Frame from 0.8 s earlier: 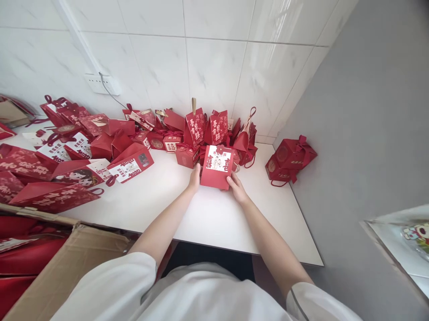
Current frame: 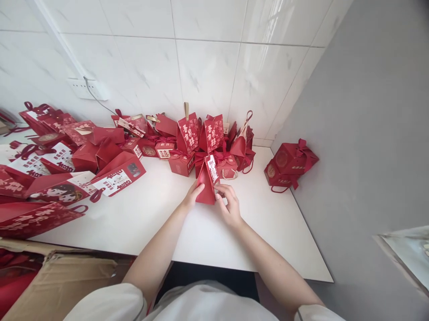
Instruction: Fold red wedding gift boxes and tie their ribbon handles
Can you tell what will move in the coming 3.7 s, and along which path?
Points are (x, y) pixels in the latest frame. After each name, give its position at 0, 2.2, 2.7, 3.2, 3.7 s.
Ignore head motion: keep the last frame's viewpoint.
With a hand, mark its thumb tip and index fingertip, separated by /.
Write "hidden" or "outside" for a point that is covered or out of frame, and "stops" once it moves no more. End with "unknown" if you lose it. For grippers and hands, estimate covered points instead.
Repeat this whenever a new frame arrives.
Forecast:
red gift box with white cartoon label and window: (207, 181) (200, 178) (186, 169) (193, 173) (219, 171)
right hand: (216, 197)/(215, 186) (223, 187)/(217, 190) (222, 188)/(216, 191) (222, 190)/(215, 192) (217, 194)/(222, 178)

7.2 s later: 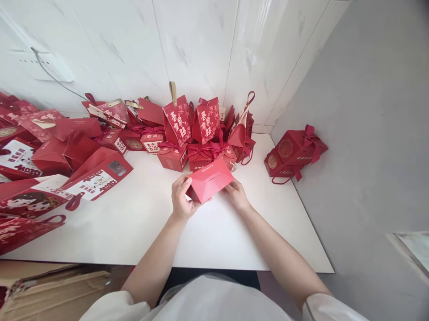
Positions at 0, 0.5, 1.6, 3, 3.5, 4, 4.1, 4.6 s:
red gift box with white cartoon label and window: (210, 181) (211, 181) (217, 194) (219, 175) (215, 167) stops
left hand: (211, 198)/(188, 179) (207, 197)/(198, 182) (220, 207)/(218, 182) (197, 175)/(201, 172) (217, 194)/(217, 177) (221, 198)/(219, 174) stops
right hand: (223, 181)/(221, 182) (225, 180)/(221, 181) (222, 196)/(222, 178) (243, 181)/(256, 162) (227, 194)/(234, 169) stops

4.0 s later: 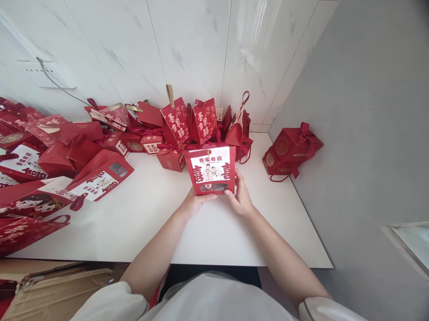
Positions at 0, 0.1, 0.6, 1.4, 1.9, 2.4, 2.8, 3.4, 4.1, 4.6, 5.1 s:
red gift box with white cartoon label and window: (211, 169) (211, 169) (211, 169) (216, 164) (216, 177) (220, 185) (218, 183) (215, 185) (218, 187) (218, 186) (212, 175)
left hand: (217, 196)/(216, 173) (218, 195)/(217, 173) (217, 196)/(216, 174) (209, 187)/(205, 171) (207, 194)/(200, 171) (211, 197)/(207, 175) (209, 197)/(205, 175) (205, 197)/(204, 175) (207, 196)/(207, 177) (208, 195)/(206, 176) (207, 191)/(197, 170)
right hand: (225, 191)/(234, 167) (225, 190)/(234, 167) (224, 191)/(233, 167) (221, 190)/(226, 170) (245, 180)/(255, 159) (249, 176)/(243, 174) (246, 178)/(242, 176) (236, 187)/(237, 184) (230, 186)/(228, 184) (234, 185)/(230, 179) (245, 177)/(250, 163)

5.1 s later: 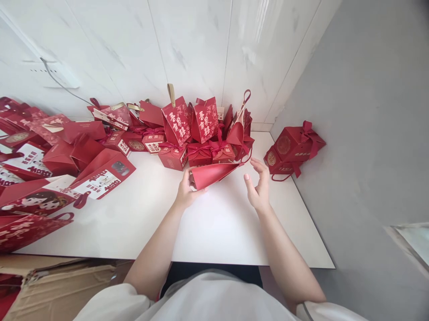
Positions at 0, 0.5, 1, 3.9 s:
red gift box with white cartoon label and window: (213, 174) (214, 168) (222, 172) hidden
right hand: (245, 176)/(251, 162) (220, 193)/(223, 171) (221, 194)/(226, 178) (238, 187)/(231, 186)

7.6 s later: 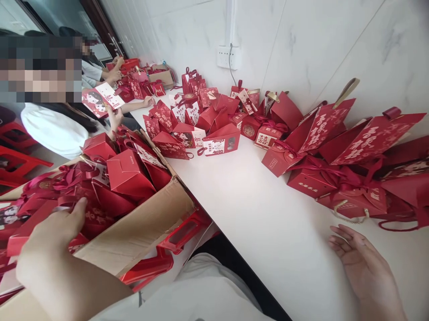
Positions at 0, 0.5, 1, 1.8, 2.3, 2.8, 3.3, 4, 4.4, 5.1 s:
red gift box with white cartoon label, window and ribbon loop: (221, 142) (221, 142) (221, 142) (221, 142) (228, 133) (249, 131) (307, 216) (330, 219) (329, 206) (337, 205)
left hand: (83, 205)/(65, 214) (117, 170)/(106, 164) (182, 139)/(158, 111) (239, 132)/(220, 120) (222, 136)/(218, 132) (233, 125)/(222, 117) (317, 197)/(335, 168) (329, 197)/(322, 191) (313, 209)/(318, 198) (319, 190)/(323, 192)
right hand: (357, 236)/(342, 227) (353, 233)/(339, 224) (352, 228)/(337, 220) (374, 227)/(358, 220) (370, 223)/(356, 219) (365, 222)/(351, 218) (341, 234)/(342, 207) (361, 234)/(394, 219) (337, 221)/(340, 205) (356, 221)/(346, 206)

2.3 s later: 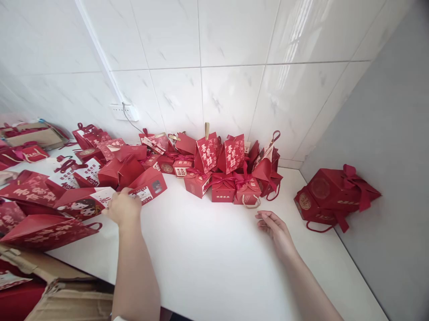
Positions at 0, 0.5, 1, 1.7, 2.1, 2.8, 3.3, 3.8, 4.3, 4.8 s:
red gift box with white cartoon label, window and ribbon loop: (145, 188) (151, 186) (224, 238) (236, 231) (239, 215) (242, 211) (242, 211) (242, 212) (237, 219) (237, 218)
left hand: (139, 193)/(134, 191) (132, 186)/(119, 182) (227, 215)/(223, 189) (229, 213)/(227, 209) (234, 225)/(235, 211) (228, 207)/(236, 205) (228, 208)/(234, 205) (229, 208)/(234, 204) (222, 205)/(221, 188) (223, 211)/(218, 192)
right hand: (263, 214)/(259, 214) (261, 215)/(257, 215) (249, 239)/(244, 214) (255, 232)/(262, 208) (247, 227)/(246, 210) (255, 219)/(249, 209) (255, 219)/(249, 210) (255, 219)/(250, 208) (247, 229)/(245, 210) (244, 247)/(245, 210)

